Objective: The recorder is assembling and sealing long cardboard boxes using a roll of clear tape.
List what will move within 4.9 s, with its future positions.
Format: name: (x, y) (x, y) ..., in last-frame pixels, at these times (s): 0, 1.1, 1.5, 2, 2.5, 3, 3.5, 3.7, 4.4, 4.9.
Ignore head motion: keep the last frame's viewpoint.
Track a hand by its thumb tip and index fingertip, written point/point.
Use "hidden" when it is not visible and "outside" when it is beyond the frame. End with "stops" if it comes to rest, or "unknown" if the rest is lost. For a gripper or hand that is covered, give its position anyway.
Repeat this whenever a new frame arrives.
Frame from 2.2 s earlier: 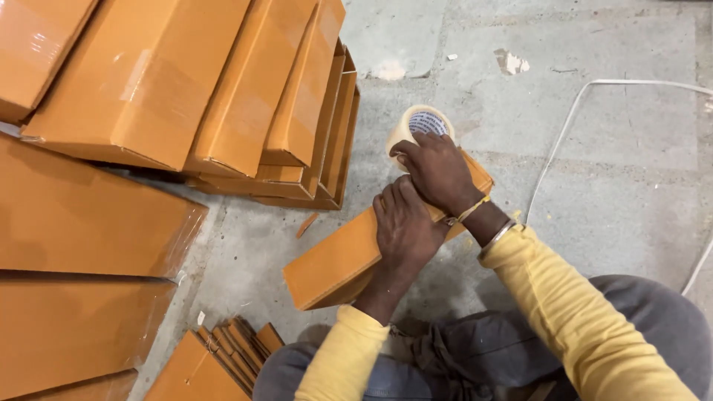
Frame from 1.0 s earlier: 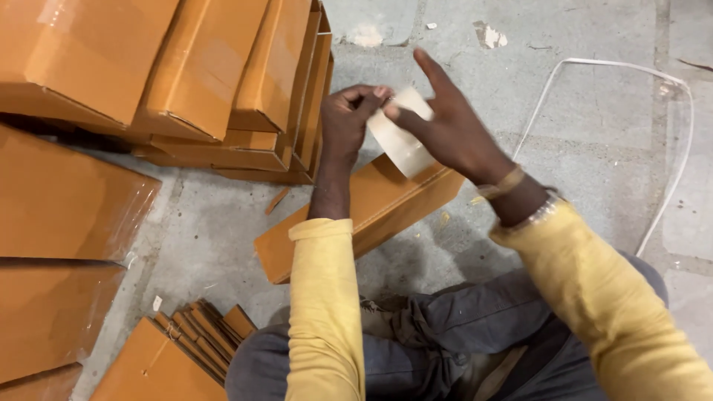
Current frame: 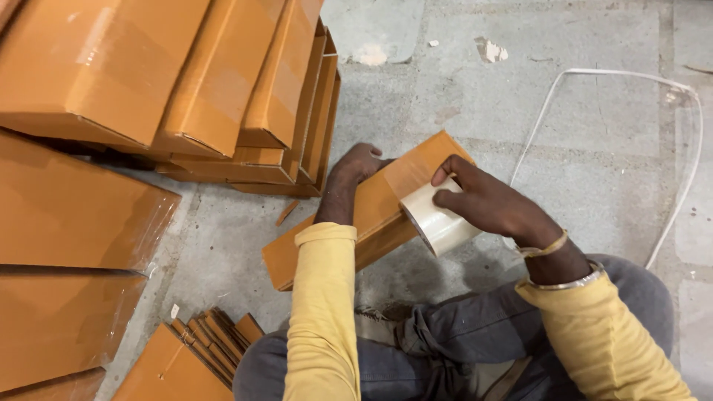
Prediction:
roll of clear tape: (441, 216) (440, 228) (438, 232) (446, 251) (470, 227) (405, 140) (406, 126) (438, 122) (452, 196) (423, 270)
long orange cardboard box: (370, 209) (367, 202) (367, 202) (355, 193) (361, 193) (368, 206) (374, 199) (384, 206) (410, 187) (392, 183)
left hand: (397, 162)/(383, 154) (455, 169)/(441, 169) (477, 198)/(472, 196) (441, 213)/(440, 213) (421, 177)/(422, 171) (451, 197)/(456, 173) (429, 263)/(425, 244) (370, 231)/(334, 175) (397, 228)/(374, 161) (431, 273)/(417, 231)
right hand: (433, 194)/(436, 186) (436, 210)/(440, 205) (441, 217)/(435, 195) (441, 217)/(440, 211) (439, 233)/(430, 221) (377, 161)/(380, 156) (378, 163)/(379, 157) (410, 138)/(408, 129) (466, 178)/(468, 174) (436, 241)/(418, 218)

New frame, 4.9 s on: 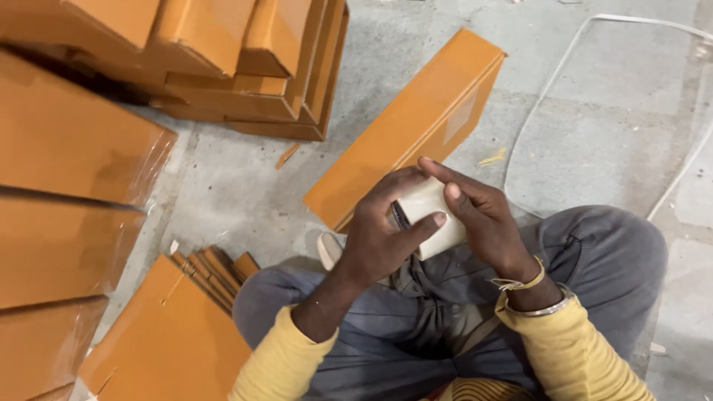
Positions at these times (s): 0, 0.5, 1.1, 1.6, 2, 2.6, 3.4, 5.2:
roll of clear tape: (430, 217) (381, 231) (376, 216) (380, 227) (396, 233) (401, 318) (374, 211) (416, 214)
long orange cardboard box: (407, 131) (407, 131) (386, 124) (397, 123) (398, 126) (397, 126) (390, 126) hidden
left hand: (439, 218)/(425, 178) (307, 148)/(306, 146) (336, 154)/(347, 160) (381, 184)/(369, 181) (396, 211)/(398, 208) (389, 202)/(388, 203) (353, 153)/(332, 142) unknown
right hand: (445, 188)/(426, 167) (379, 225)/(373, 189) (376, 197)/(379, 187) (376, 199)/(390, 185) (397, 219)/(393, 188) (387, 304)/(384, 301) (377, 200)/(381, 187) (415, 205)/(425, 188)

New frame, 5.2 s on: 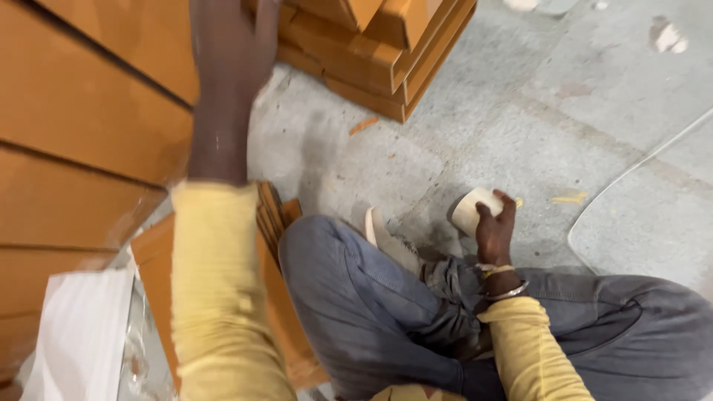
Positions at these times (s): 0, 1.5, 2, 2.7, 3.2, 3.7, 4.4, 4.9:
roll of clear tape: (477, 213) (491, 216) outside (705, 204) (698, 204) outside outside outside
long orange cardboard box: (212, 306) hidden (600, 179) (597, 182) (604, 169) (585, 186) (597, 203) (592, 206)
right hand: (480, 203)/(496, 192) (494, 210)/(508, 196) outside (647, 166)/outside (633, 153)/(706, 168) (676, 199)/outside outside outside

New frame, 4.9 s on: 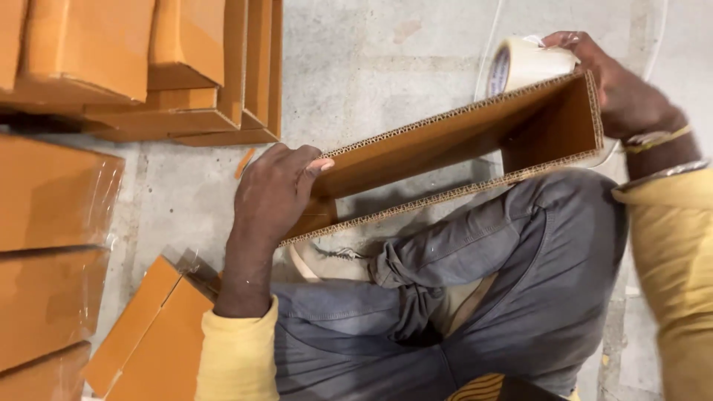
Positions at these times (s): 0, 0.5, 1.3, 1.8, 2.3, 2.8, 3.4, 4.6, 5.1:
roll of clear tape: (531, 72) (504, 106) (477, 110) (470, 113) (486, 114) (522, 87) (499, 94) (429, 101) (463, 95)
long orange cardboard box: (440, 158) (422, 173) (400, 179) (393, 176) (397, 176) (404, 183) (401, 182) (422, 184) (448, 183)
left hand: (326, 167)/(320, 158) (324, 162)/(306, 146) (250, 206)/(269, 196) (305, 203)/(299, 191) (379, 245)/(346, 209) (393, 194)/(357, 198) (279, 222)/(235, 204) (338, 197)/(321, 184) (344, 272)/(319, 182)
right hand: (548, 112)/(540, 59) (512, 154)/(500, 89) (475, 159)/(474, 99) (465, 155)/(467, 96) (477, 159)/(478, 101) (511, 135)/(526, 76) (483, 138)/(509, 85) (447, 110)/(421, 76) (459, 142)/(441, 114)

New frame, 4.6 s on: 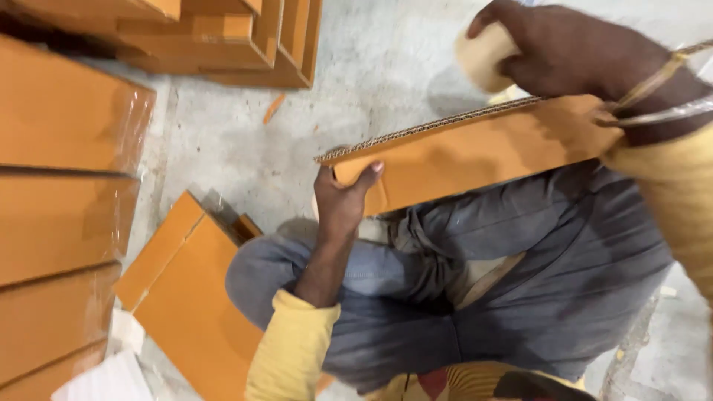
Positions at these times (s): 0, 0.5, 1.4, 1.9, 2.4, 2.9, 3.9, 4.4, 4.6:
roll of clear tape: (492, 56) (541, 49) (467, 6) outside (496, 3) (534, 93) (511, 123) (497, 141) (477, 138)
long orange cardboard box: (468, 154) (504, 154) (448, 121) (439, 122) (454, 133) (424, 132) (438, 109) (428, 106) (398, 119)
left hand: (375, 161)/(357, 145) (376, 240)/(358, 143) (262, 153)/(229, 102) (336, 93)/(320, 75) outside outside (465, 13)/(470, 45) (568, 78)/(545, 80) (457, 80)/(444, 62)
right hand: (513, 68)/(487, 24) (525, 107)/(510, 71) (451, 68)/(438, 33) (448, 47)/(430, 9) outside (510, 70)/outside (536, 75)/(548, 78) (501, 98)/(505, 93) (495, 95)/(502, 90)

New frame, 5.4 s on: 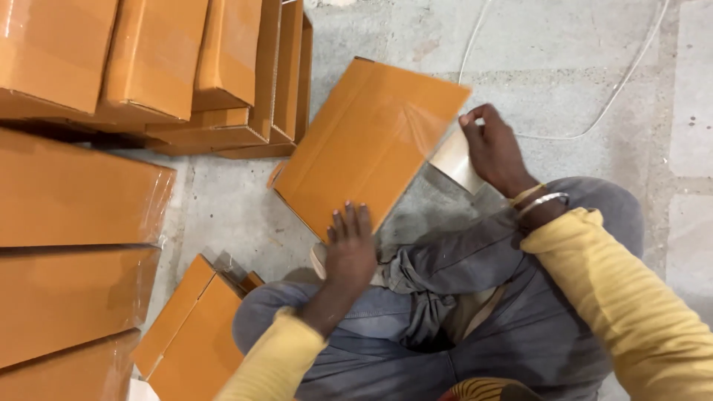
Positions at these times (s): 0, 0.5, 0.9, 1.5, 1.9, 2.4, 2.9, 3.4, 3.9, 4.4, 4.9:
roll of clear tape: (460, 159) (431, 143) (425, 139) (432, 186) (412, 155) (423, 157) (432, 164) (439, 165) (442, 190) (443, 221) (420, 108)
long orange cardboard box: (368, 150) (372, 179) (363, 159) (374, 160) (357, 126) (361, 128) (367, 146) (360, 130) (355, 131) (361, 126) (384, 138)
left hand: (366, 242)/(361, 206) (306, 203)/(300, 177) (414, 182)/(389, 143) (377, 202)/(377, 187) (389, 148)/(358, 69) (390, 144)/(370, 75) (398, 165)/(379, 94) (469, 134)/(461, 131) (436, 141)/(434, 139) (438, 143)/(457, 129) (392, 86)/(372, 50)
right hand: (464, 119)/(471, 122) (426, 91)/(433, 93) (432, 101)/(436, 104) (434, 156)/(429, 160) (412, 133)/(408, 136) (429, 134)/(424, 138) (440, 146)/(436, 147) (444, 143)/(443, 128) (437, 155)/(434, 155) (429, 214)/(425, 212) (427, 95)/(432, 83)

